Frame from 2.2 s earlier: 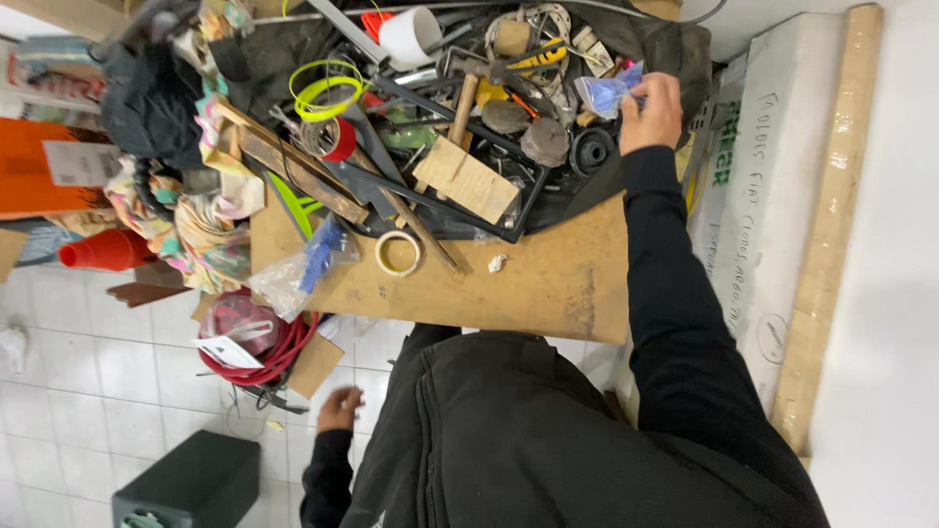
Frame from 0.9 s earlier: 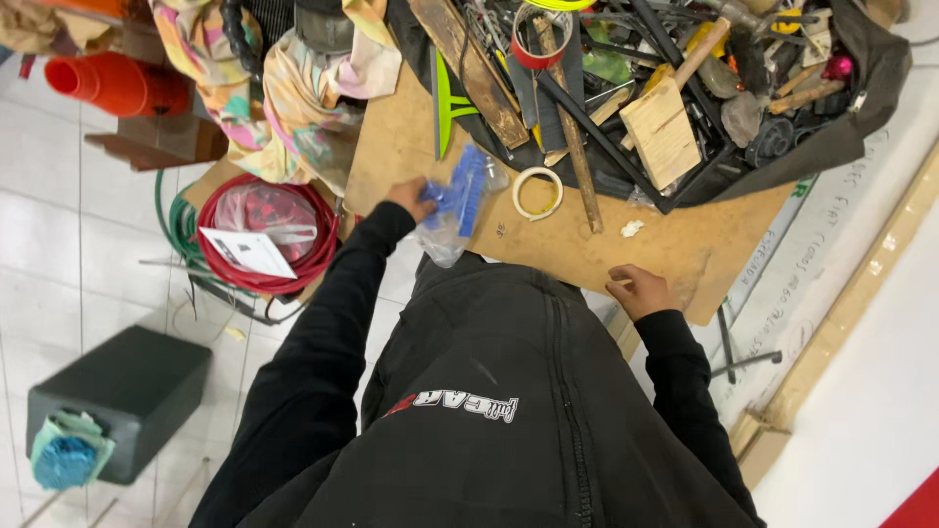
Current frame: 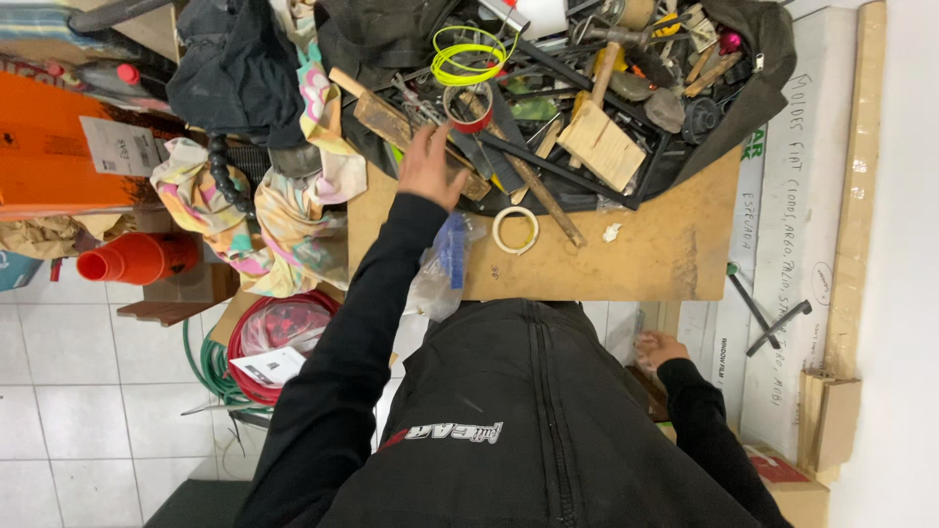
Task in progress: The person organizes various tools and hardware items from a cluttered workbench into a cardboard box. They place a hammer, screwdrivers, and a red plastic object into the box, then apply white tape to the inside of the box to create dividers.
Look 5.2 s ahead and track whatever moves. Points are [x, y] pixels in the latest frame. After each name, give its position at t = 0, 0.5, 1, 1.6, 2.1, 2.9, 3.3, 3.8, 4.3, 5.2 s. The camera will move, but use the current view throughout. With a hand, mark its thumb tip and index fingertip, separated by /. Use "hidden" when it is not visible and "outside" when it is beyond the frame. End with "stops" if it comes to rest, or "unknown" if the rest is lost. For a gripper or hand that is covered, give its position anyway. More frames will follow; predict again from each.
red-orange plastic piece: outside outside outside outside outside [526, 6] [499, 172] [402, 236] [398, 268] [445, 252]
coil of neon yellow line: [468, 59] [464, 78] [473, 102] stops
red tape roll: [468, 106] [477, 131] [472, 157] stops
silver metal bar: [503, 12] [503, 12] [503, 12] outside outside stops
white paint roller: [541, 15] [541, 15] outside outside outside outside outside outside [544, 3] [544, 3]
black pressure gauge: hidden hidden [492, 20] [492, 20] [492, 20] [492, 20] [492, 20] [492, 20] [499, 57] [481, 174]
left hand: [466, 169]/[448, 126] [479, 155]/[472, 102] [463, 191]/[447, 159] [387, 244]/[379, 233] [390, 255]/[380, 247] [435, 189]/[424, 169] [502, 180]/[491, 155] [402, 234]/[393, 222] [397, 266]/[387, 255] [456, 219]/[464, 194]
right hand: [636, 345]/[642, 336] [663, 359]/[663, 354] [552, 33]/[555, 16] outside outside [537, 6]/[533, 20] [517, 167]/[515, 165] [527, 3]/outside [497, 54]/[487, 25] [495, 173]/[482, 172]

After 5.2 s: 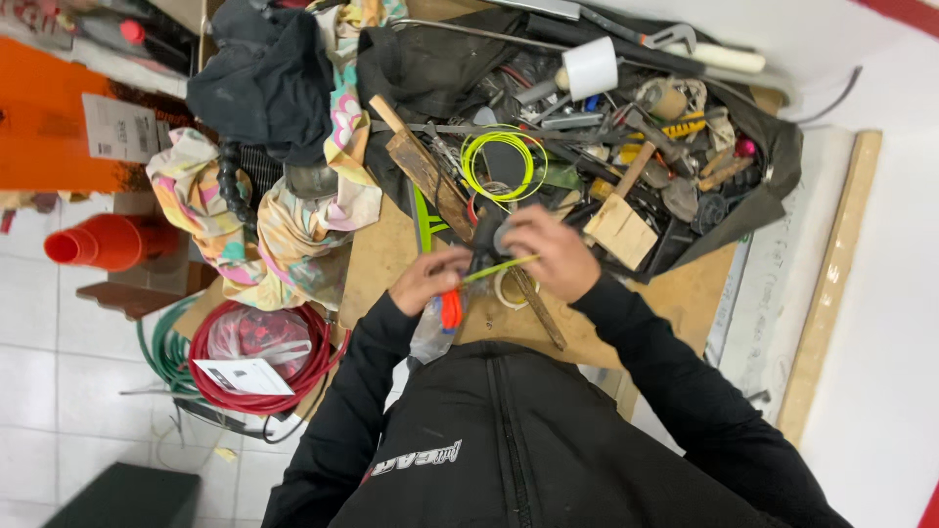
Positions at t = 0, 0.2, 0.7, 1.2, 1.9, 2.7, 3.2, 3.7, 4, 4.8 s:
red-orange plastic piece: [450, 308] [440, 335] [429, 291] [394, 302] [384, 306] [373, 324] [388, 315] [360, 348] [384, 328] [388, 254]
coil of neon yellow line: [500, 163] [500, 163] [500, 166] [539, 227] [550, 212] stops
red tape roll: [489, 202] [489, 202] [489, 202] [516, 262] [535, 252] stops
black pressure gauge: [502, 239] [485, 282] [455, 248] stops
yellow-handled screwdriver: hidden hidden hidden hidden hidden [489, 164] [500, 238] hidden hidden [516, 229]
small black and metal tool: hidden hidden hidden hidden hidden hidden hidden hidden [461, 171] [598, 353]
left hand: [469, 280]/[478, 249] [453, 312]/[461, 297] [436, 264]/[428, 256] [389, 277]/[388, 272] [372, 285]/[378, 284] [359, 304]/[369, 301] [375, 294]/[377, 291] [347, 329]/[355, 321] [376, 295]/[383, 288] [386, 229]/[379, 226]
right hand: [517, 243]/[504, 239] [501, 285]/[494, 283] [485, 231]/[490, 191] [518, 285]/[523, 243] [460, 179]/[461, 159] [504, 102]/[495, 103] [484, 153]/[489, 152] [461, 185]/[462, 152] [461, 183]/[462, 175] [583, 344]/[592, 322]

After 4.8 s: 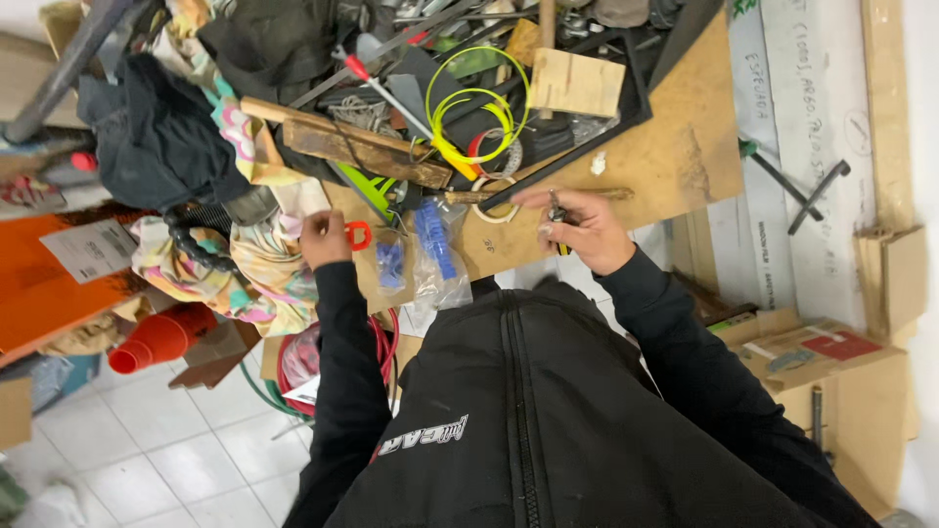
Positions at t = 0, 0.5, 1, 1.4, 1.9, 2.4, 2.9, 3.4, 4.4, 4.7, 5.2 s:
red-orange plastic piece: [357, 235] [614, 318] [779, 482] [857, 507] [785, 461] [822, 474] [822, 474] [822, 474] hidden hidden hidden
small black and metal tool: [558, 227] [659, 352] [802, 513] [838, 524] [784, 468] hidden hidden hidden hidden hidden hidden
black plastic license plate frame: [558, 117] [558, 117] [558, 117] [558, 117] [558, 117] [558, 117] hidden hidden [576, 103] [523, 112] [532, 98]
left hand: [341, 213]/[336, 214] [567, 303]/[571, 276] [746, 439]/[750, 423] [779, 427]/[780, 421] [652, 339]/[640, 331] [626, 385]/[613, 373] [583, 409]/[571, 399] [540, 431]/[532, 424] [508, 379]/[501, 378] [545, 311]/[531, 309] [536, 223]/[524, 217]
right hand: [539, 226]/[534, 200] [632, 363]/[651, 306] [788, 503]/[806, 490] [830, 509]/[842, 509] [779, 462]/[777, 467] [776, 461]/[775, 459] [774, 457]/[771, 450] [840, 416]/[855, 404] [636, 124]/[653, 93] [596, 127]/[604, 103] outside

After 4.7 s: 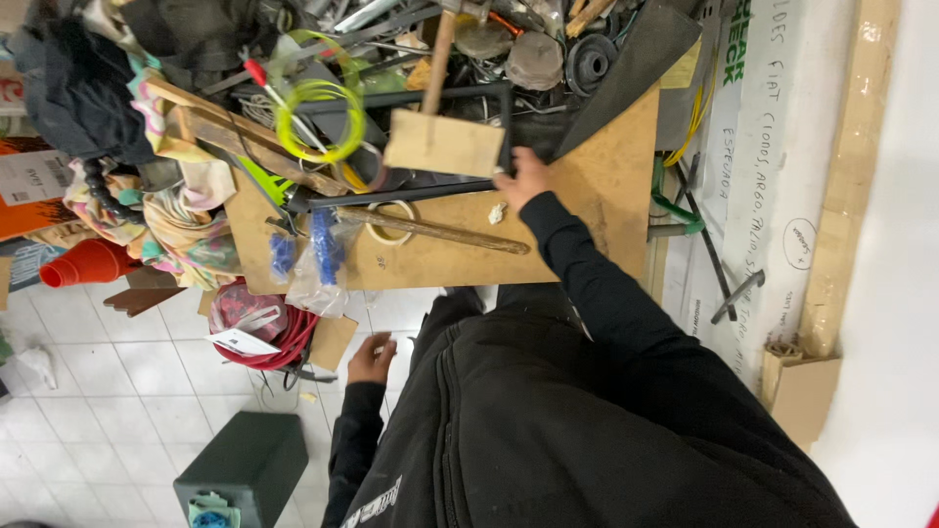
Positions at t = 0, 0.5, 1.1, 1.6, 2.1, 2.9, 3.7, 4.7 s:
left hand: [393, 340]/[388, 333] [388, 260]/[386, 249] [378, 254]/[375, 247] [387, 248]/[383, 240] [385, 253]/[382, 246] [382, 261]/[381, 255] [383, 254]/[380, 248] [343, 174]/[348, 167]
right hand: [496, 175]/[514, 152] [587, 44]/[591, 30] outside [528, 24]/[511, 40] outside outside outside outside

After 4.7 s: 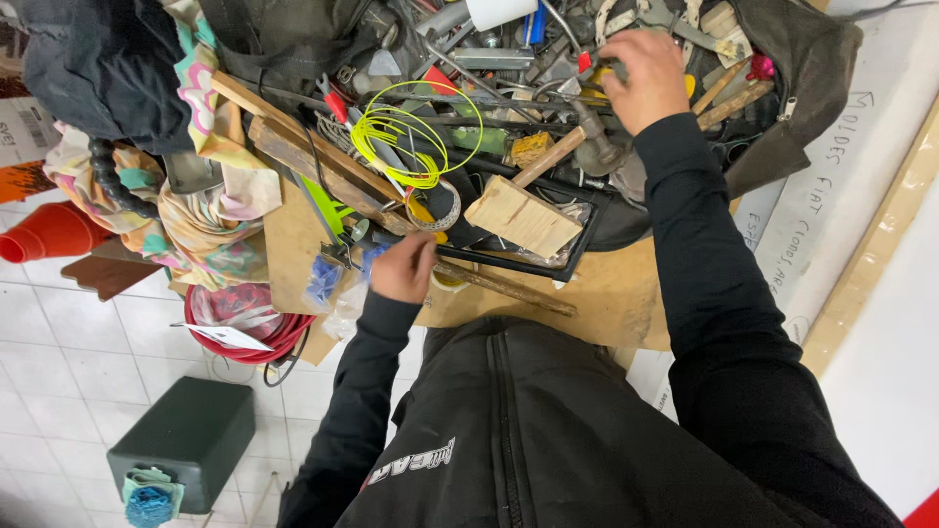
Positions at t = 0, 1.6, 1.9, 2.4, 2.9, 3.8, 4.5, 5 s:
coil of neon yellow line: [403, 142] [403, 142] [403, 142] [403, 142] [403, 142] [403, 142] [421, 183] [186, 81]
black plastic license plate frame: [491, 217] [491, 217] [491, 217] [491, 217] [491, 217] [491, 217] [498, 233] [427, 240]
left hand: [436, 247]/[438, 237] [495, 45]/[499, 43] [545, 110]/[545, 71] [532, 99]/[522, 87] [437, 57]/[444, 45] [503, 237]/[482, 190] [473, 202]/[478, 200] [301, 173]/[314, 182]
right hand: [607, 73]/[602, 52] [739, 201]/[721, 213] [738, 202]/[717, 215] [735, 203]/[712, 217] [737, 203]/[720, 212] [737, 205]/[718, 218] [743, 204]/[723, 213] [743, 202]/[723, 212]

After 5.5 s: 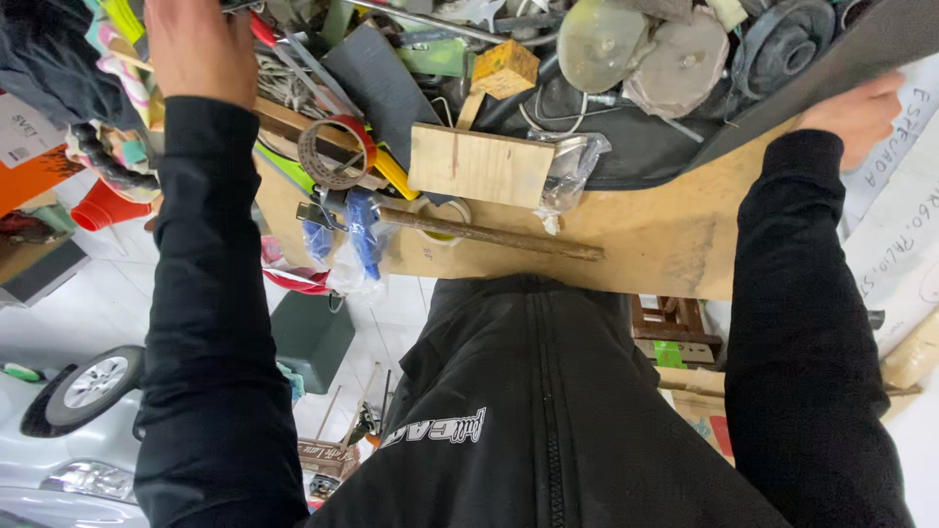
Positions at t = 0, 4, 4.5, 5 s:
red tape roll: [337, 151] [337, 151] [375, 168] [362, 155]

